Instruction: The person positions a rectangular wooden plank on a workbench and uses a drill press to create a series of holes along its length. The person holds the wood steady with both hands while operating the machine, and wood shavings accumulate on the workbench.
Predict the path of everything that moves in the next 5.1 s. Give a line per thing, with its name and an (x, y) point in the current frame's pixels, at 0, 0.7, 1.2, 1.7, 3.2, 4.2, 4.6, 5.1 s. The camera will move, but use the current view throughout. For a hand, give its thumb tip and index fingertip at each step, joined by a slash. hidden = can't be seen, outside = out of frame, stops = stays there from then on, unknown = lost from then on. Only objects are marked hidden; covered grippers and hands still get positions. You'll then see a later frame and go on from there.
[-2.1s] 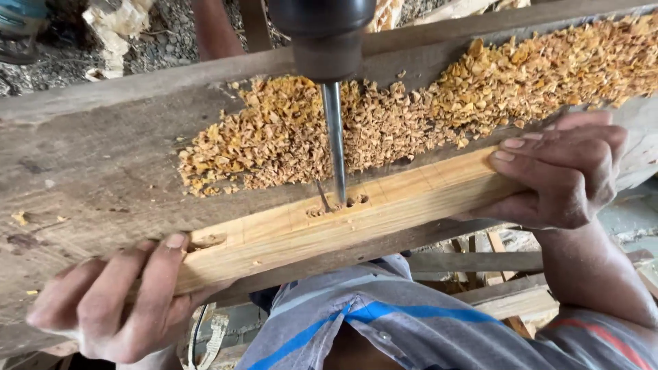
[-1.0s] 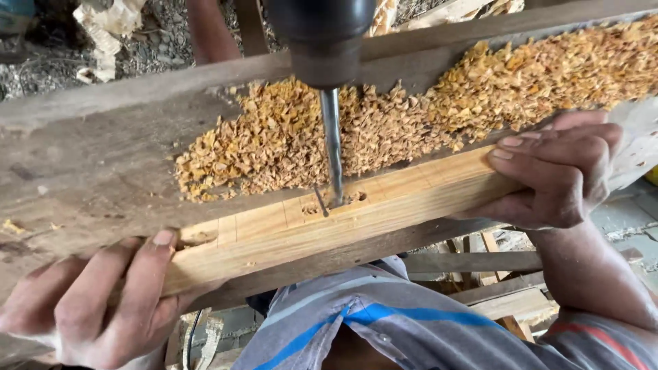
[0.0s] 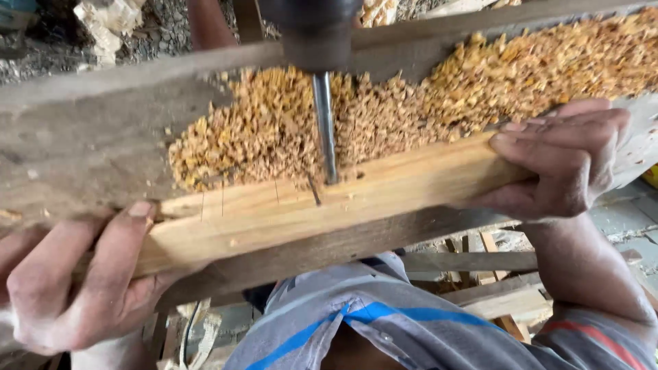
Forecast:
rectangular light wooden plank: (319, 209) (319, 213) (315, 212) (312, 223) (307, 210) (312, 207) (315, 206) (310, 219)
left hand: (218, 258)/(142, 205) (210, 260)/(150, 223) (209, 280)/(144, 228) (213, 269)/(140, 228) (192, 263)/(133, 220) (171, 259)/(146, 216) (175, 255)/(137, 213) (199, 260)/(137, 221)
right hand: (470, 208)/(514, 134) (467, 210)/(502, 144) (449, 214)/(498, 146) (469, 210)/(496, 159) (446, 216)/(484, 152) (440, 204)/(485, 153) (453, 209)/(490, 146) (490, 212)/(491, 152)

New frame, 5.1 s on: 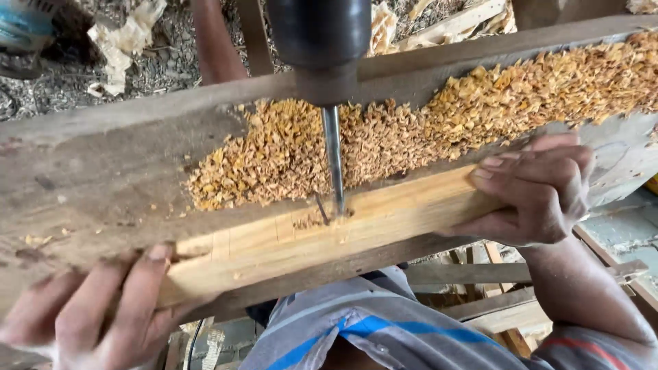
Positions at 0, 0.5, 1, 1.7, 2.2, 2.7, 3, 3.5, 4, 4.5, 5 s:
rectangular light wooden plank: (314, 237) (317, 237) (317, 230) (311, 224) (320, 229) (314, 229) (326, 228) (328, 231) (318, 221) (348, 212) (347, 291)
left hand: (207, 278)/(149, 241) (232, 292)/(153, 246) (225, 291)/(141, 249) (218, 288)/(134, 242) (211, 277)/(145, 237) (224, 293)/(144, 242) (210, 278)/(155, 232) (213, 280)/(148, 240) (157, 240)/(146, 224) (168, 236)/(176, 223) outside
right hand: (487, 230)/(487, 171) (454, 227)/(490, 164) (456, 229)/(496, 164) (461, 228)/(492, 161) (454, 223)/(503, 155) (475, 215)/(493, 174) (469, 227)/(508, 163) (508, 209)/(502, 172) (490, 192)/(479, 171) (528, 197)/(504, 156) (434, 255)/(497, 200)

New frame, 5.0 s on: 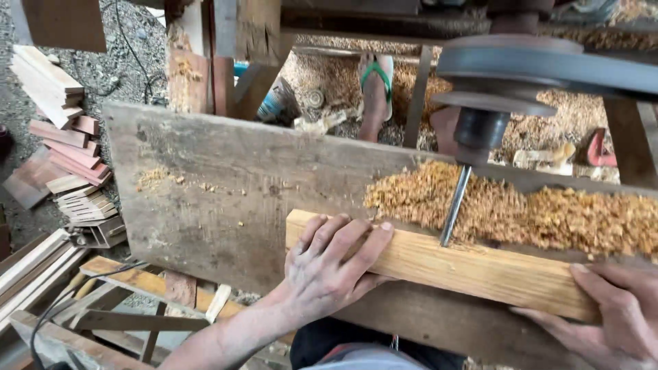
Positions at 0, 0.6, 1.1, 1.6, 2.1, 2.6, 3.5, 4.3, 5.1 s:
rectangular light wooden plank: (468, 269) (452, 310) (473, 262) (468, 246) (470, 234) (438, 230) (458, 235) (450, 277) (439, 232)
left hand: (395, 271)/(385, 228) (434, 315)/(435, 285) (409, 245)/(409, 235) (406, 226)/(403, 219) (412, 221)/(408, 206) (384, 215)/(385, 201) (421, 231)/(426, 209) (413, 265)/(417, 258) (396, 216)/(401, 213)
right hand: (526, 308)/(585, 267) (488, 345)/(507, 310) (510, 295)/(536, 262) (507, 279)/(531, 246) (507, 269)/(540, 233) (483, 259)/(512, 225) (500, 269)/(538, 235) (527, 314)/(541, 289) (516, 268)/(537, 232)

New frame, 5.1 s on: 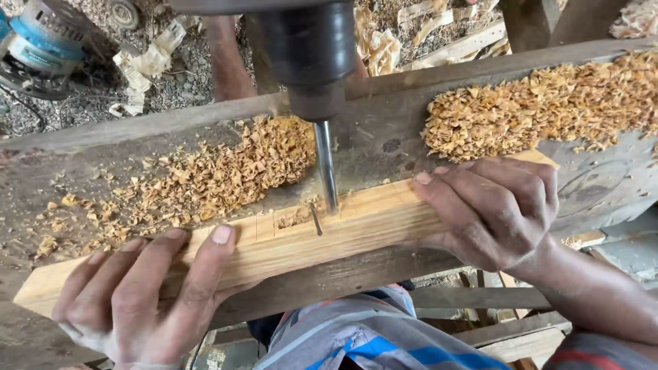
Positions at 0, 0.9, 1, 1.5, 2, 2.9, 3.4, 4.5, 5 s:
rectangular light wooden plank: (293, 236) (304, 236) (328, 230) (304, 236) (300, 236) (312, 258) (312, 367) outside outside
left hand: (221, 238)/(225, 233) (238, 226)/(217, 229) (260, 219)/(213, 223) (244, 236)/(212, 226) (237, 231)/(202, 231) (279, 302)/(235, 262) outside outside outside
right hand: (407, 241)/(422, 179) (398, 244)/(429, 177) (417, 243)/(453, 176) (390, 247)/(419, 179) (396, 244)/(427, 179) (383, 271)/(420, 208) (435, 357)/(439, 369) outside outside

